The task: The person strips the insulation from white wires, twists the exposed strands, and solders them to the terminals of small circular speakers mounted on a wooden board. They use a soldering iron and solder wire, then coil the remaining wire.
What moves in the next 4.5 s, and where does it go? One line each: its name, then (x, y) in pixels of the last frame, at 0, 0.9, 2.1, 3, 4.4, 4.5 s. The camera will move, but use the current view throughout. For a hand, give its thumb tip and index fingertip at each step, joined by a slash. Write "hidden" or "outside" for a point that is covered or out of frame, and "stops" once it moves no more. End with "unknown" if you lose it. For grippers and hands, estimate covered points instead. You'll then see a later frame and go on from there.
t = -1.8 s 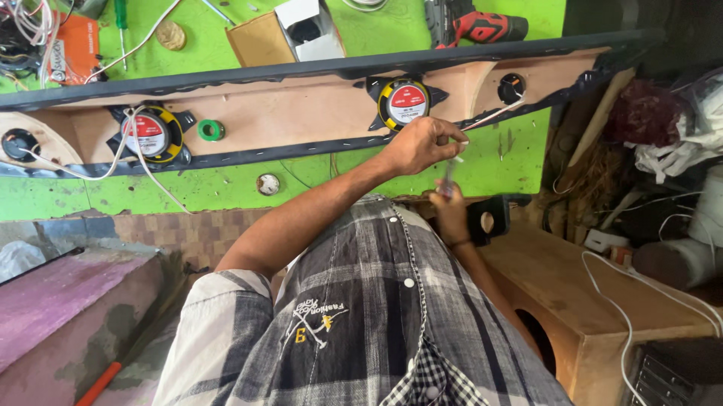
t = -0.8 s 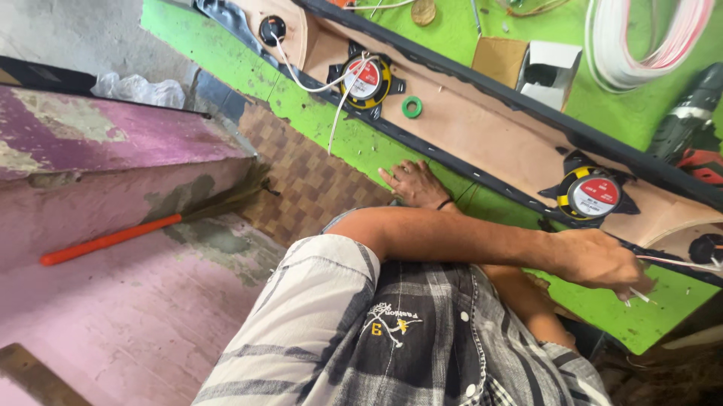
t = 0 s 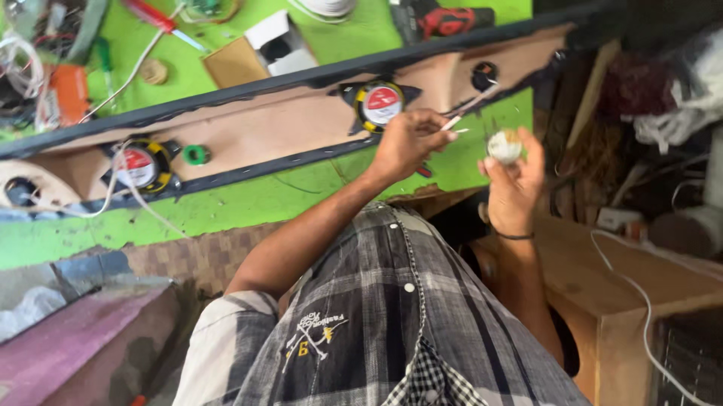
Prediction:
small round flux tin: (504, 147) (456, 145) (474, 148) (476, 143) (493, 134) (487, 134)
left hand: (453, 139)/(448, 135) (448, 141)/(443, 140) (447, 142)/(443, 136) (450, 149)/(442, 149) (441, 148)/(439, 143) (443, 144)/(444, 136)
right hand: (491, 163)/(519, 135) (456, 157)/(472, 131) (464, 160)/(499, 127) (472, 161)/(491, 127) (507, 150)/(488, 123) (491, 141)/(492, 126)

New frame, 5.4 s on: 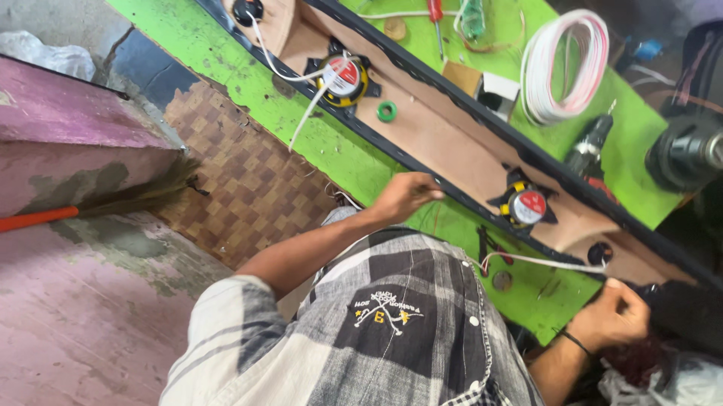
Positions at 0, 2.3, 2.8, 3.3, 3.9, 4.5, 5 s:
green solder wire spool: (386, 112) (386, 112) (386, 122) (500, 275) (534, 316) (503, 302) (468, 252)
blue-handled soldering iron: hidden hidden hidden (624, 373) (559, 287) (587, 282) (652, 349)
left hand: (443, 197)/(441, 192) (260, 60)/(242, 58) (378, 129)/(384, 105) (477, 284)/(497, 259) (508, 323)/(537, 291) (500, 315)/(511, 305) (483, 251)/(482, 258)

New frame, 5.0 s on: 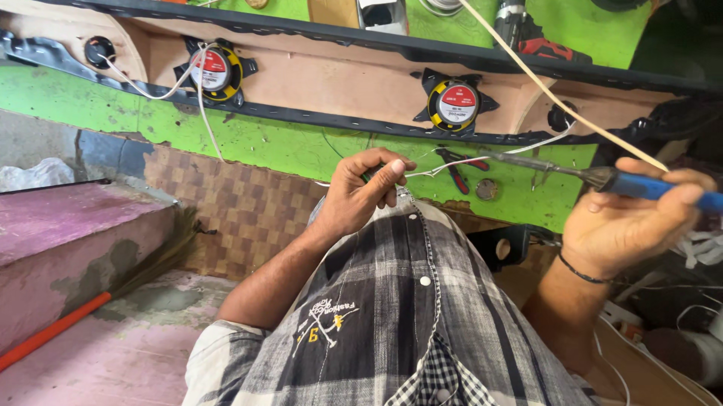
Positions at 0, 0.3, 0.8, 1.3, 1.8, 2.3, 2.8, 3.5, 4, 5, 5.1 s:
white speaker wire: (497, 155) (497, 155) (497, 155) (497, 155) (497, 155) (497, 155) (497, 155) (497, 155) (506, 150) (530, 143) (530, 144)
green solder wire spool: (371, 175) (384, 181) (384, 182) (383, 182) (385, 184) (386, 184) (386, 185) (324, 157) (295, 145) stops
blue-handled soldering iron: (627, 184) (612, 188) (611, 185) (608, 184) (600, 185) (594, 184) (589, 184) (641, 195) (598, 212) (556, 197) (556, 197)
left hand: (400, 167)/(408, 174) (412, 176)/(422, 183) (412, 177)/(421, 183) (411, 178)/(421, 183) (412, 179)/(423, 186) (413, 179)/(425, 188) (413, 180)/(424, 187) (327, 152)/(313, 129) (422, 175)/(449, 171) (455, 172)/(451, 169) (455, 174)/(450, 171)
right hand: (694, 197)/(671, 180) (683, 194)/(652, 183) (681, 191)/(656, 176) (674, 189)/(649, 176) (668, 190)/(640, 173) (664, 187)/(635, 172) (658, 185)/(628, 175) (710, 227)/(655, 198) (667, 220)/(641, 211) (578, 203)/(582, 195) (575, 202)/(580, 193)

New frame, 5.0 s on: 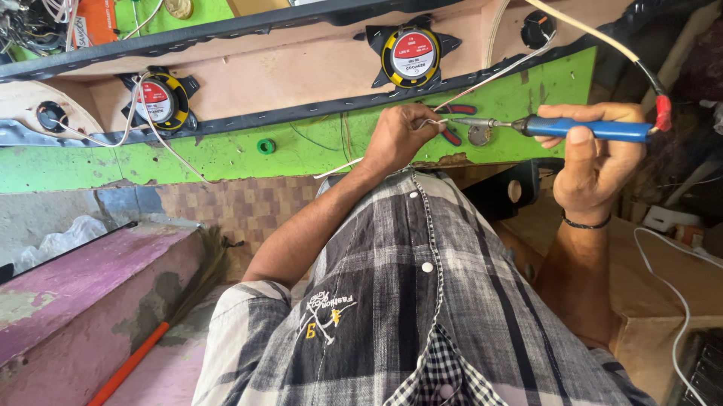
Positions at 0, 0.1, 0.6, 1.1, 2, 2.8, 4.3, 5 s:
white speaker wire: (480, 85) (482, 85) (488, 88) (488, 90) (488, 89) (482, 93) (494, 94) (511, 92)
blue-handled soldering iron: (554, 126) (554, 127) (553, 129) (555, 128) (556, 126) (543, 132) (541, 131) (549, 104)
left hand: (442, 126)/(438, 123) (442, 128)/(436, 125) (443, 131)/(436, 132) (442, 132)/(437, 133) (440, 132)/(436, 134) (442, 131)/(439, 136) (442, 131)/(441, 139) (436, 140)/(439, 132)
right hand: (579, 128)/(585, 115) (576, 127)/(582, 114) (575, 129)/(578, 117) (573, 128)/(577, 115) (575, 127)/(578, 117) (562, 134)/(571, 119) (553, 135)/(559, 120) (547, 104)/(550, 92)

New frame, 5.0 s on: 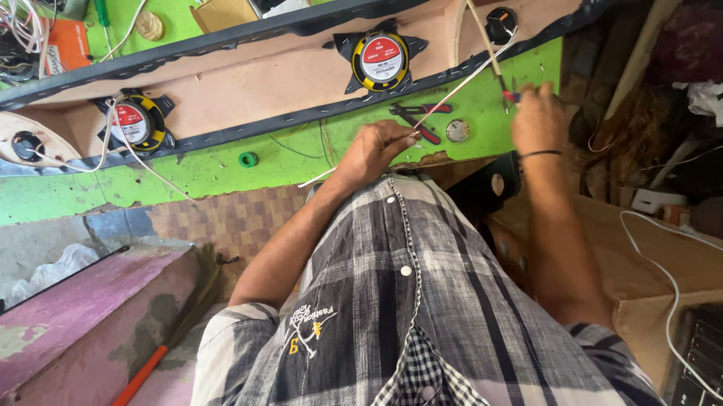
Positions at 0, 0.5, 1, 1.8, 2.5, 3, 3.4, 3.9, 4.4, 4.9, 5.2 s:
red and black cutting pliers: (420, 120) (420, 120) (410, 107) (451, 155) (448, 150) (449, 153) (448, 154) (450, 158) (451, 156) (465, 161) (453, 160)
left hand: (414, 142)/(416, 133) (426, 139)/(433, 130) (423, 139)/(431, 128) (433, 141)/(434, 134) (433, 137)/(433, 131) (434, 139)/(434, 134) (434, 139)/(434, 135) (434, 145)/(433, 142) (433, 142)/(434, 139) (433, 149)/(436, 132) (431, 142)/(432, 132)
right hand: (522, 98)/(523, 87) (484, 95)/(498, 64) (409, 124)/(419, 94) (443, 181)/(441, 150) (437, 178)/(434, 165) (440, 188)/(435, 170) (440, 198)/(432, 151) (450, 186)/(432, 168) (440, 193)/(433, 159) (456, 172)/(439, 159) (439, 179)/(433, 161)

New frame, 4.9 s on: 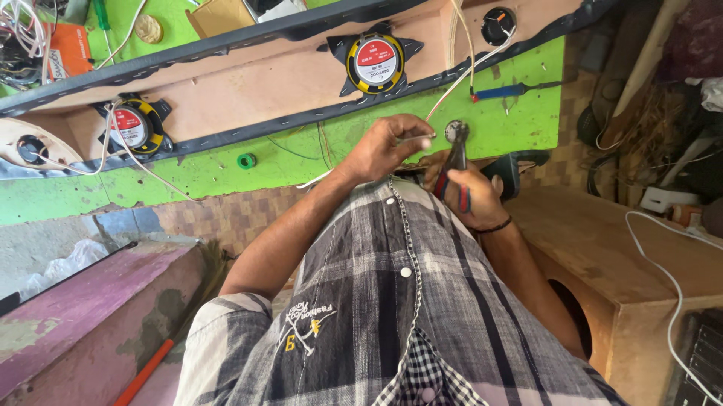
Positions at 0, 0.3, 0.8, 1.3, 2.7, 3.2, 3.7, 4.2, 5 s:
red and black cutting pliers: (456, 165) (446, 163) (437, 155) (436, 158) (436, 161) (441, 162) hidden hidden (409, 132)
left hand: (429, 150)/(433, 132) (427, 142)/(429, 133) (429, 141)/(425, 141) (427, 150)/(425, 147) (425, 151)/(423, 145) (422, 147)/(424, 140) (425, 143)/(419, 136) (433, 146)/(428, 140) (414, 109)/(416, 97)
right hand: (453, 173)/(437, 159) (436, 179)/(431, 161) (426, 179)/(420, 153) (426, 185)/(425, 147) (428, 187)/(423, 151) (432, 186)/(425, 166) (394, 134)/(403, 114) (444, 142)/(439, 138) (448, 135)/(476, 114)

